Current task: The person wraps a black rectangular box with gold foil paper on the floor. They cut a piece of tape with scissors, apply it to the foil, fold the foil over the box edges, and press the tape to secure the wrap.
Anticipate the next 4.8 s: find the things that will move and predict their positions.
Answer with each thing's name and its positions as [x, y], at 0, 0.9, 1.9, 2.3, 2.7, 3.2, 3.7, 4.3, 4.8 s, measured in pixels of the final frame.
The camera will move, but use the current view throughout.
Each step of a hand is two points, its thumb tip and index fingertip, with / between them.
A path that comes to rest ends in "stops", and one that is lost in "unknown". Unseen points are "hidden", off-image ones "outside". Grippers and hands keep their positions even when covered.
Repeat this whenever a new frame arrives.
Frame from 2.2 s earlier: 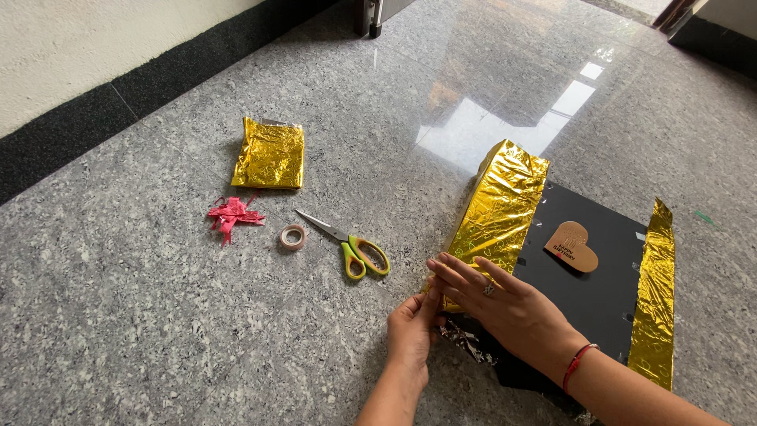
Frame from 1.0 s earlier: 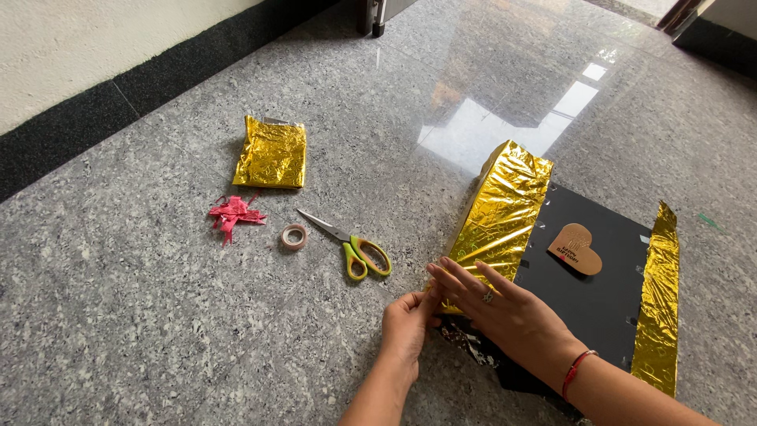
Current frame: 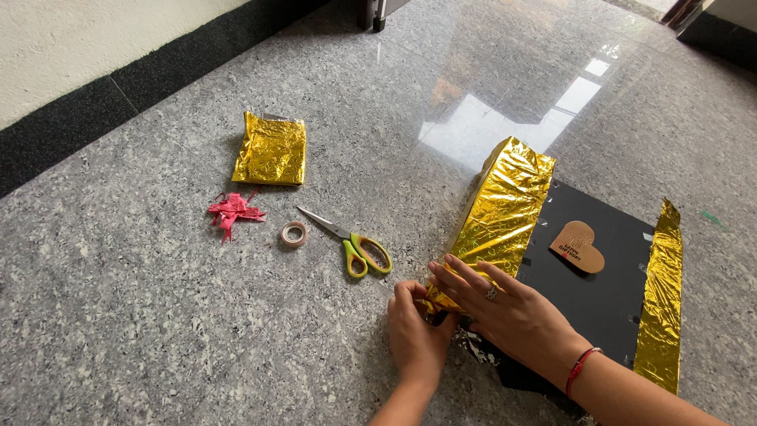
left hand: [456, 313]/[422, 289] [443, 314]/[421, 287] [444, 308]/[438, 306] [447, 311]/[437, 301] [450, 305]/[436, 295] [441, 292]/[431, 291] [435, 290]/[438, 298] [431, 283]/[429, 296] [433, 284]/[418, 276]
right hand: [470, 333]/[427, 281] [468, 334]/[424, 285] [470, 321]/[426, 280] [471, 317]/[430, 280] [468, 328]/[428, 289] [474, 318]/[436, 285] [474, 324]/[431, 288] [474, 317]/[433, 285] [470, 333]/[430, 283]

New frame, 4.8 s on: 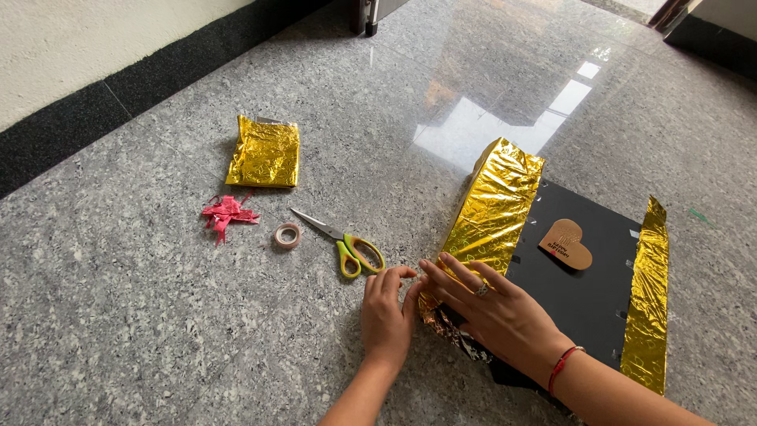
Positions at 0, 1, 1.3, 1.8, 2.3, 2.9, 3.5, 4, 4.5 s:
right hand: [461, 330]/[422, 281] [462, 303]/[466, 243] [460, 305]/[468, 242] [461, 315]/[463, 241] [464, 315]/[463, 237] [461, 336]/[464, 244] [469, 318]/[477, 253] [482, 304]/[472, 258] [483, 309]/[473, 260]

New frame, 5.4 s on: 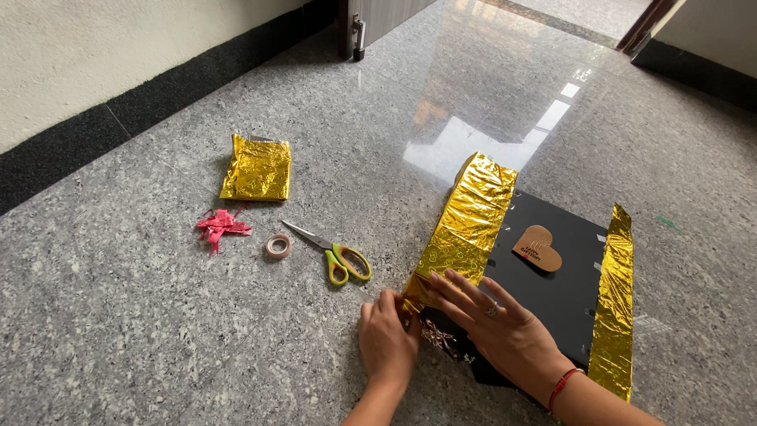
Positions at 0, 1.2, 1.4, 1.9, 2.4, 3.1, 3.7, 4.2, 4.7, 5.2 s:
small roll of tape: [277, 246] [277, 246] [277, 246] [277, 246] [277, 246] [277, 246] [277, 246] [276, 235] [275, 225] [270, 236]
left hand: [420, 317]/[400, 305] [401, 312]/[397, 300] [416, 302]/[408, 294] [414, 295]/[410, 293] [415, 299]/[412, 297] [414, 297]/[409, 294] [391, 289]/[393, 278] [319, 250]/[321, 249] [280, 232]/[283, 224] [273, 249]/[270, 230]
right hand: [468, 323]/[427, 291] [461, 338]/[430, 305] [449, 351]/[421, 322] [459, 352]/[447, 331] [453, 355]/[432, 318] [463, 365]/[439, 321] [448, 351]/[442, 318] [386, 315]/[404, 317] [346, 272]/[354, 258] [306, 268]/[316, 250]

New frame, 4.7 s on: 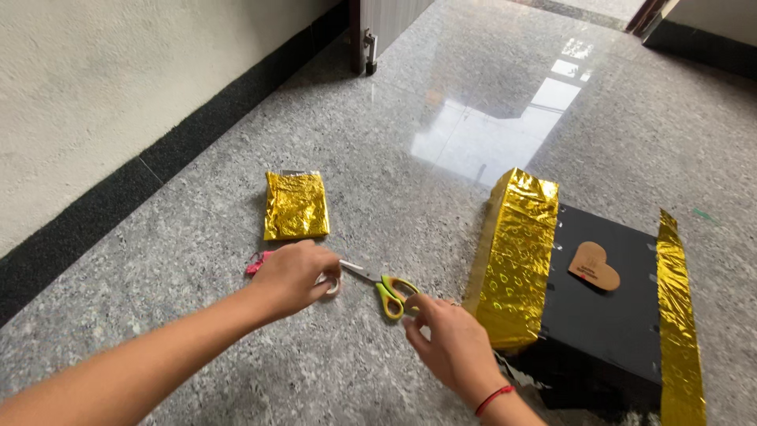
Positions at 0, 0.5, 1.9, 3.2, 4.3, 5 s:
small roll of tape: [329, 283] [321, 290] [345, 309] [376, 318] [363, 320] [364, 325]
left hand: [332, 287]/[333, 278] [323, 302]/[316, 282] [351, 328]/[340, 289] [373, 321]/[368, 315] [348, 318]/[350, 322] [337, 322]/[339, 326]
right hand: [408, 324]/[411, 307] [368, 326]/[373, 303] [372, 316]/[373, 302] [375, 328]/[377, 310] [369, 329]/[366, 311] [378, 333]/[374, 313]

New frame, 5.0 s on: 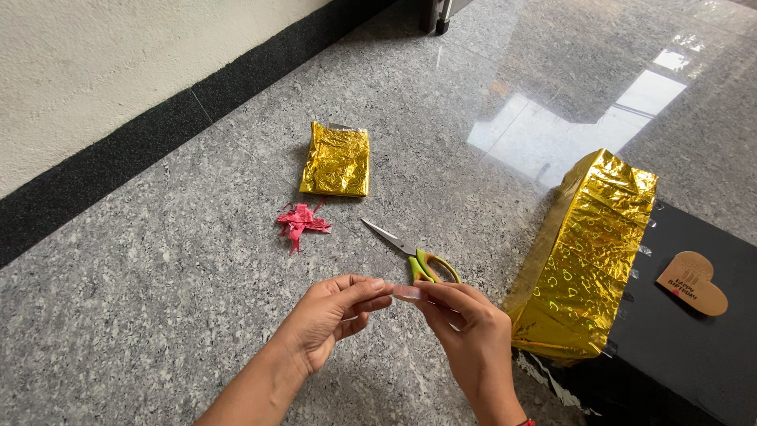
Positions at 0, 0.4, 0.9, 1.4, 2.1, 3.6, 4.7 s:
small roll of tape: [407, 292] [409, 288] [398, 274] [380, 274] [383, 275] [386, 260] [388, 270]
green-handled scissors: [414, 254] [414, 254] [414, 254] [415, 257] [418, 258] [417, 348] [403, 348]
left hand: [378, 282]/[378, 287] [377, 280]/[380, 286] [366, 270]/[368, 274] [349, 273]/[352, 278] [353, 273]/[357, 279] [367, 263]/[367, 266] [371, 268]/[370, 272]
right hand: [421, 303]/[419, 281] [424, 299]/[424, 275] [416, 297]/[426, 268] [425, 282]/[432, 265] [427, 284]/[434, 271] [427, 370]/[419, 376] [412, 359]/[402, 377]

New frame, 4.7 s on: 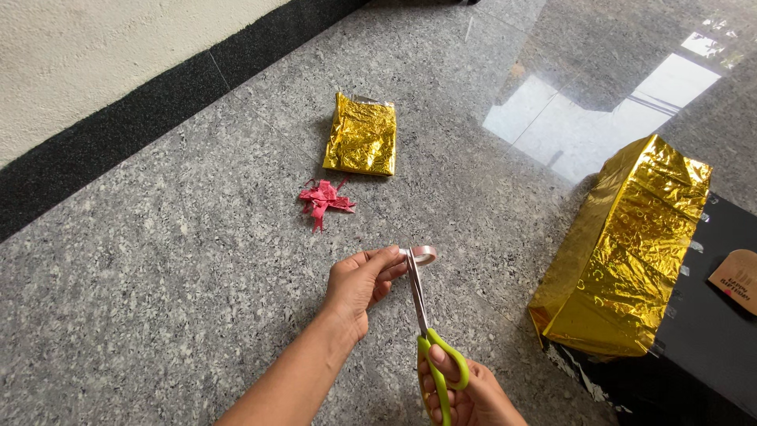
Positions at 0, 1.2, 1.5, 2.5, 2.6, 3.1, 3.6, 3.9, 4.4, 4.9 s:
green-handled scissors: [425, 335] [420, 329] [422, 329] [455, 308] [457, 306] [469, 293] [470, 290] [471, 293] [479, 295] [479, 295]
left hand: [394, 251]/[393, 255] [394, 257]/[391, 262] [387, 250]/[385, 254] [385, 246]/[388, 254] [384, 247]/[385, 253] [381, 246]/[384, 252] [388, 247]/[388, 251] [395, 252]/[394, 253] [444, 284]/[443, 286] [514, 311]/[512, 317]
right hand: [434, 346]/[421, 363] [427, 347]/[418, 357] [429, 346]/[418, 357] [439, 333]/[449, 344] [443, 333]/[458, 347] [460, 322]/[480, 322] [466, 319]/[486, 317] [464, 325]/[488, 322] [512, 314]/[515, 319] [600, 346]/[598, 344]

